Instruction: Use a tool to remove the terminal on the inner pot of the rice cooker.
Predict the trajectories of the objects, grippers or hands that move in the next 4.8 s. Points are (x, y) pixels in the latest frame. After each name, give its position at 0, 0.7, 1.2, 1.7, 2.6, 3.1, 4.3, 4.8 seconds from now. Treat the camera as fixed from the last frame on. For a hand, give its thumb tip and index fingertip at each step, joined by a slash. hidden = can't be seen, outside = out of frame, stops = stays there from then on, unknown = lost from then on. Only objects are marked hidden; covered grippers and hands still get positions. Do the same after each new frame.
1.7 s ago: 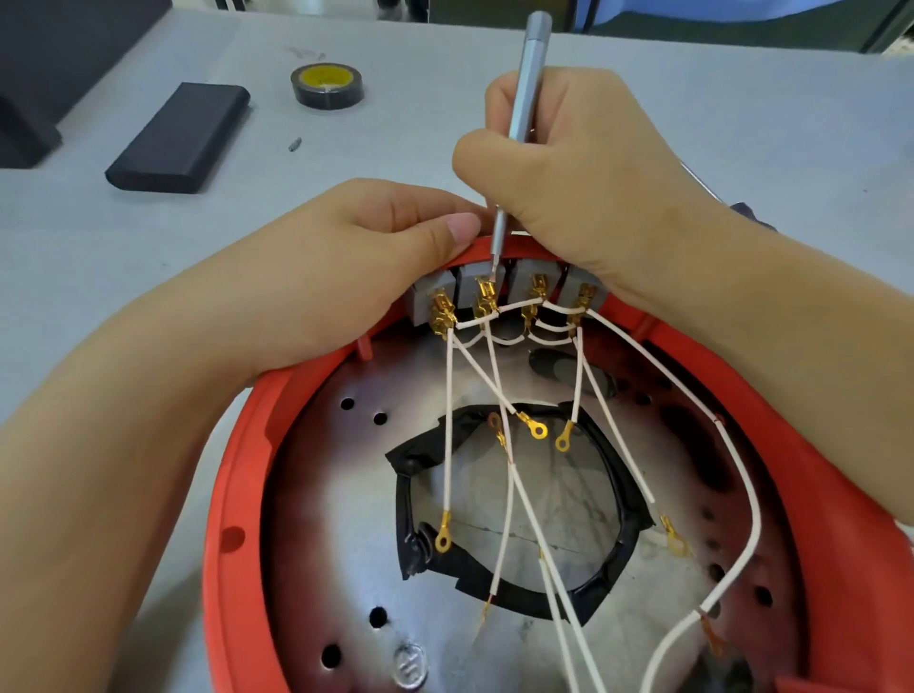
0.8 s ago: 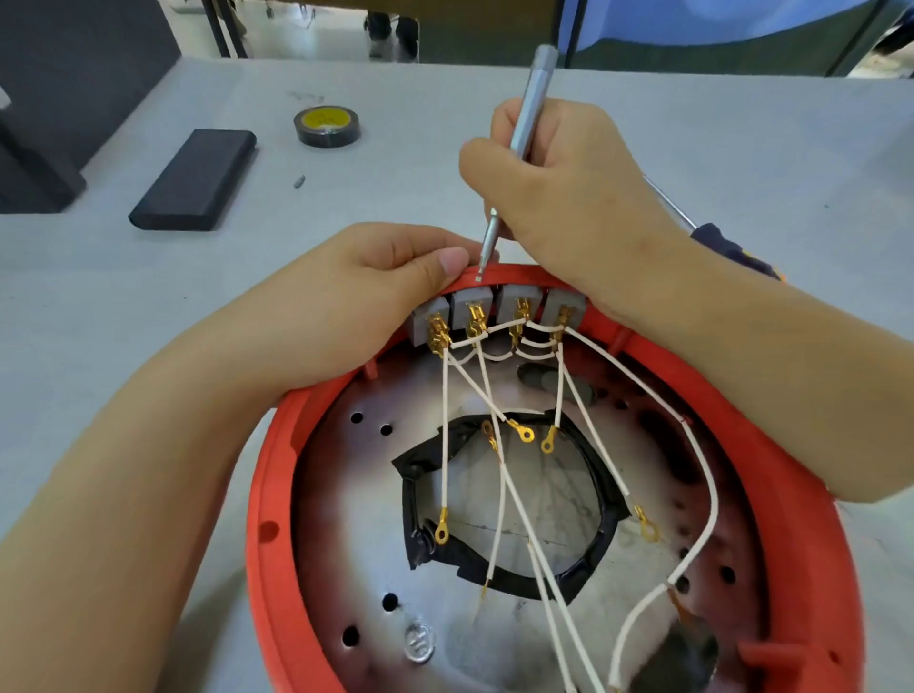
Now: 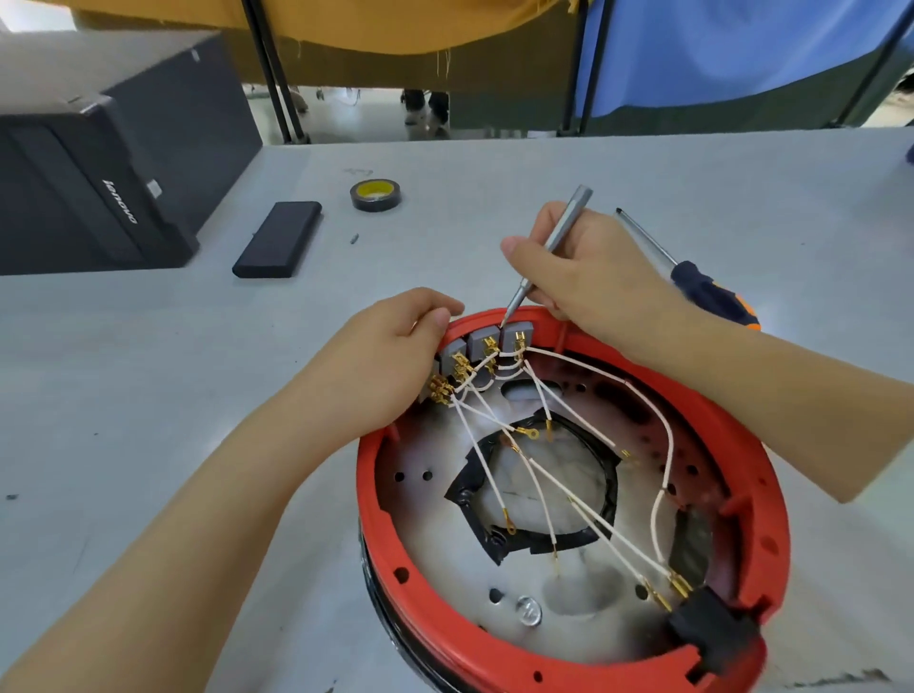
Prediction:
silver precision screwdriver: (550, 249) (543, 257) (547, 256) (549, 260) (546, 262) (541, 259) (490, 248) (511, 239)
left hand: (438, 302)/(473, 306) (495, 293)/(527, 312) (492, 290)/(525, 315) (490, 289)/(523, 312) (489, 291)/(517, 314) (492, 293)/(520, 311) (485, 294)/(502, 318) (488, 288)/(520, 309)
right hand: (500, 232)/(534, 255) (496, 254)/(537, 271) (492, 254)/(539, 274) (495, 251)/(544, 275) (490, 252)/(542, 278) (488, 257)/(537, 274) (451, 262)/(491, 260) (466, 247)/(509, 259)

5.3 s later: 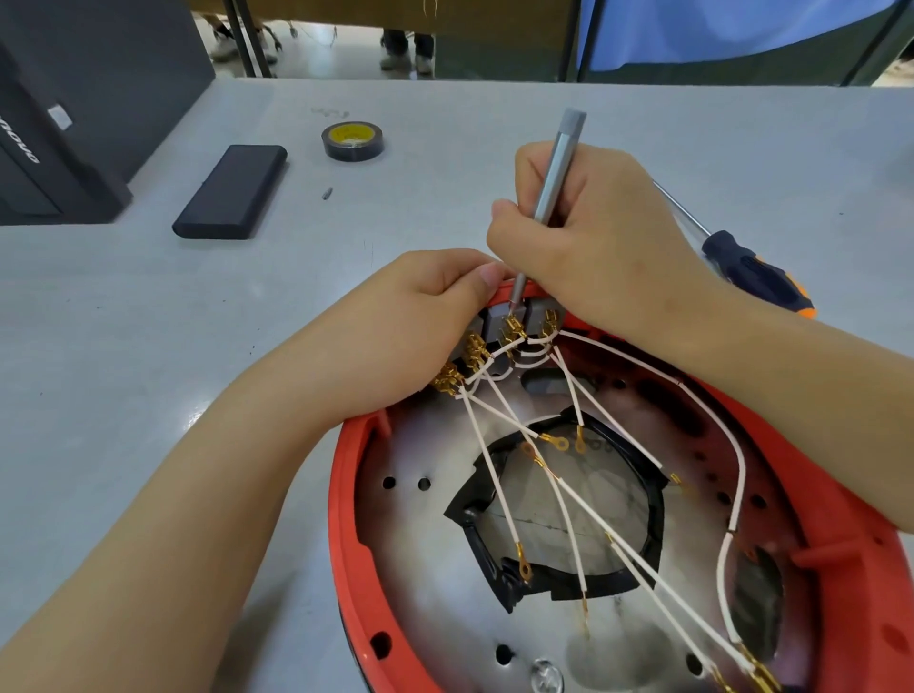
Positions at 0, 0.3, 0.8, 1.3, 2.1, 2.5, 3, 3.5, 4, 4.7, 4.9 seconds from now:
silver precision screwdriver: (546, 209) (494, 208) (493, 211) (546, 202) (508, 235) (545, 208) (547, 224) (587, 191) (592, 213) (606, 236) (609, 239)
red-rimmed rice cooker pot: (604, 522) (605, 523) (604, 520) (599, 520) (593, 513) (598, 517) (601, 519) (600, 520) (623, 546) stops
left hand: (507, 258)/(544, 292) (493, 266)/(504, 301) (492, 263)/(513, 302) (504, 261)/(520, 311) (495, 274)/(512, 317) (500, 261)/(517, 311) (502, 262)/(535, 302) (502, 259)/(534, 300) (481, 283)/(501, 312) (526, 260)/(520, 303) (526, 256)/(525, 304)
right hand: (488, 210)/(548, 231) (447, 212)/(505, 225) (453, 229)/(502, 230) (496, 198)/(546, 219) (471, 241)/(531, 250) (497, 208)/(556, 219) (491, 230)/(560, 240) (528, 187)/(594, 210) (518, 196)/(582, 235) (534, 230)/(596, 263) (535, 232)/(595, 261)

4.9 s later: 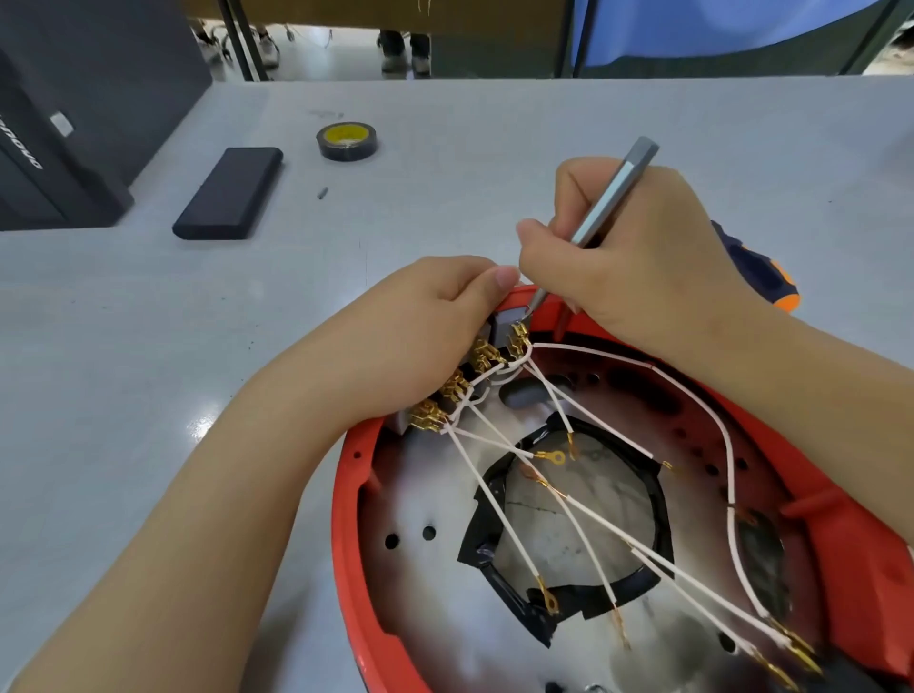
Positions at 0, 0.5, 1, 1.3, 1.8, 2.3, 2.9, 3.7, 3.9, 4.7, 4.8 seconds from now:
silver precision screwdriver: (588, 229) (577, 223) (531, 216) (531, 220) (579, 221) (576, 217) (516, 222) (555, 217) (548, 216) (523, 219) (535, 213)
left hand: (511, 247)/(513, 295) (512, 254)/(515, 298) (505, 254)/(505, 296) (512, 258)/(506, 298) (513, 259)/(509, 309) (513, 256)/(520, 304) (513, 265)/(503, 310) (520, 267)/(523, 321) (519, 265)/(523, 319) (505, 262)/(505, 315) (507, 262)/(506, 317)
right hand: (518, 223)/(575, 250) (510, 237)/(572, 247) (495, 248)/(536, 241) (492, 248)/(536, 243) (522, 217)/(571, 241) (513, 231)/(571, 245) (471, 241)/(518, 240) (496, 214)/(549, 241) (496, 224)/(549, 240) (476, 228)/(536, 236) (486, 219)/(540, 233)

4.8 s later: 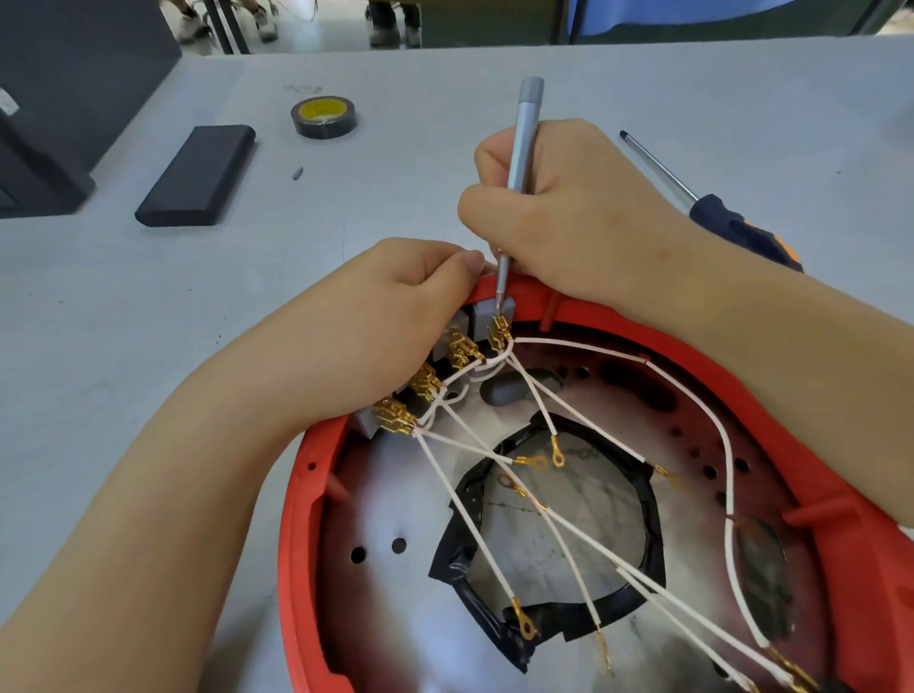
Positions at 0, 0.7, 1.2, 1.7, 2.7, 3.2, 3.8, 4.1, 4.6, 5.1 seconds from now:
silver precision screwdriver: (516, 189) (493, 197) (538, 148) (513, 181) (485, 224) (520, 187) (562, 179) (568, 172) (549, 195) (558, 200)
red-rimmed rice cooker pot: (586, 532) (586, 534) (588, 531) (587, 529) (589, 529) (591, 533) (567, 519) (578, 519) (572, 515) (578, 527)
left hand: (486, 244)/(489, 304) (470, 241)/(453, 310) (490, 240)/(495, 300) (484, 234)/(496, 296) (473, 237)/(488, 289) (479, 236)/(497, 295) (414, 268)/(452, 283) (466, 256)/(500, 292) (507, 243)/(491, 298) (490, 238)/(494, 288)
right hand: (462, 197)/(521, 211) (442, 216)/(504, 224) (456, 120)/(501, 173) (465, 106)/(480, 227) (429, 170)/(476, 255) (469, 104)/(492, 218) (540, 75)/(525, 208) (522, 61)/(533, 208) (509, 98)/(518, 226) (478, 186)/(544, 238)

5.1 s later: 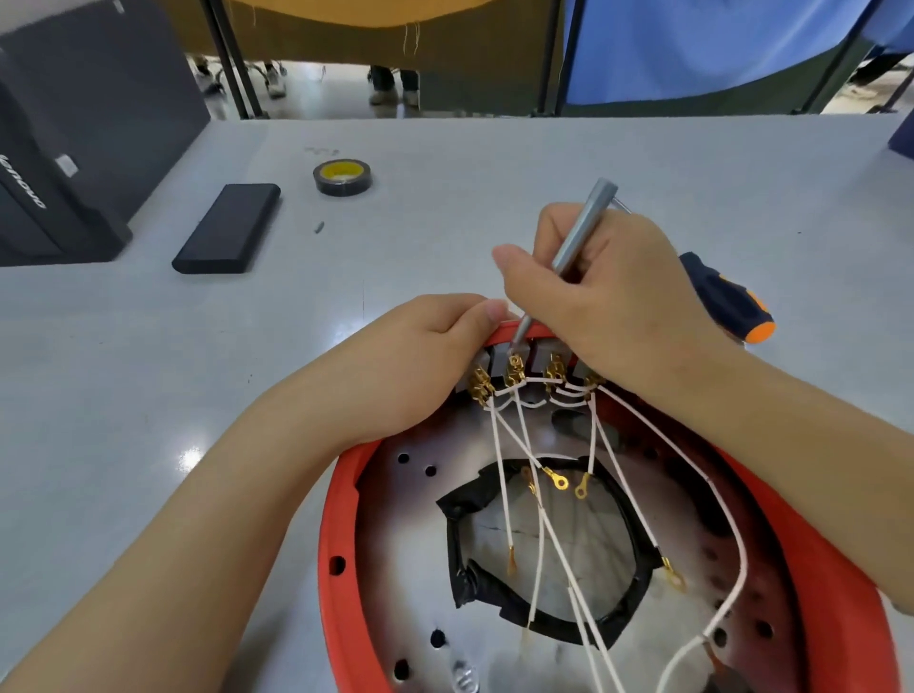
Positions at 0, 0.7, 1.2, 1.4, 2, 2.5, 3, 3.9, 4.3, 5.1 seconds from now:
silver precision screwdriver: (563, 263) (550, 254) (546, 251) (544, 257) (547, 256) (552, 252) (553, 254) (569, 235) (511, 259) (508, 263)
red-rimmed rice cooker pot: (586, 550) (586, 558) (579, 556) (579, 557) (566, 549) (566, 541) (569, 544) (582, 552) (586, 547) (588, 556)
left hand: (503, 292)/(503, 333) (501, 287)/(499, 333) (506, 289)/(518, 341) (504, 291)/(503, 346) (504, 294)/(533, 339) (503, 293)/(542, 331) (510, 288)/(542, 330) (489, 309)/(533, 349) (483, 290)/(517, 356) (484, 293)/(519, 348)
right hand: (495, 250)/(551, 293) (496, 249)/(546, 286) (495, 242)/(537, 278) (492, 246)/(543, 279) (495, 246)/(545, 276) (505, 238)/(536, 280) (500, 242)/(544, 275) (498, 212)/(548, 267) (441, 242)/(494, 289) (452, 245)/(505, 285)

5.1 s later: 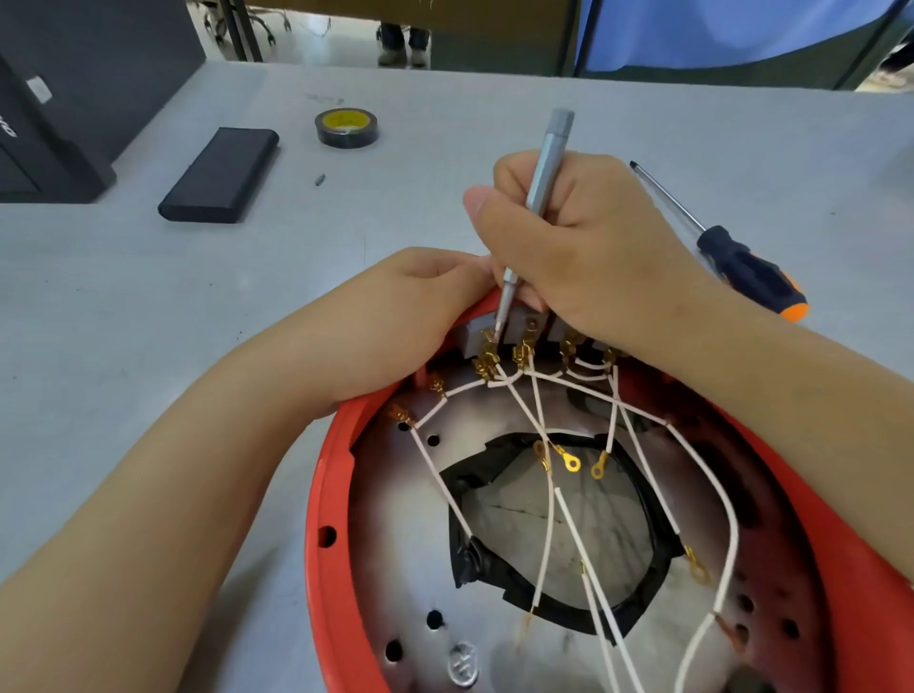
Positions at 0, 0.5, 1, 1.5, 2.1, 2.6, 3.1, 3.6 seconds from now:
silver precision screwdriver: (533, 216) (666, 139) (638, 361) (726, 357) (673, 417) (667, 422) (716, 298) (654, 220)
red-rimmed rice cooker pot: (600, 543) (601, 543) (586, 533) (581, 524) (542, 512) (543, 510) (549, 506) (571, 500)
white wire with brass terminals: (643, 414) (643, 414) (668, 443) (678, 401) (637, 457) (610, 444) (619, 417) (619, 417)
left hand: (501, 252)/(537, 315) (505, 252)/(548, 305) (525, 279)/(543, 299) (512, 268)/(534, 295) (455, 267)/(475, 278) (462, 267)/(480, 278) (499, 287)/(521, 279) (497, 271)/(487, 256)
right hand: (469, 193)/(528, 240) (557, 111)/(547, 159) (565, 409)/(548, 380) (648, 375)/(644, 372) (603, 440)/(585, 441) (607, 439)/(593, 436) (629, 320)/(615, 303) (602, 158)/(550, 251)

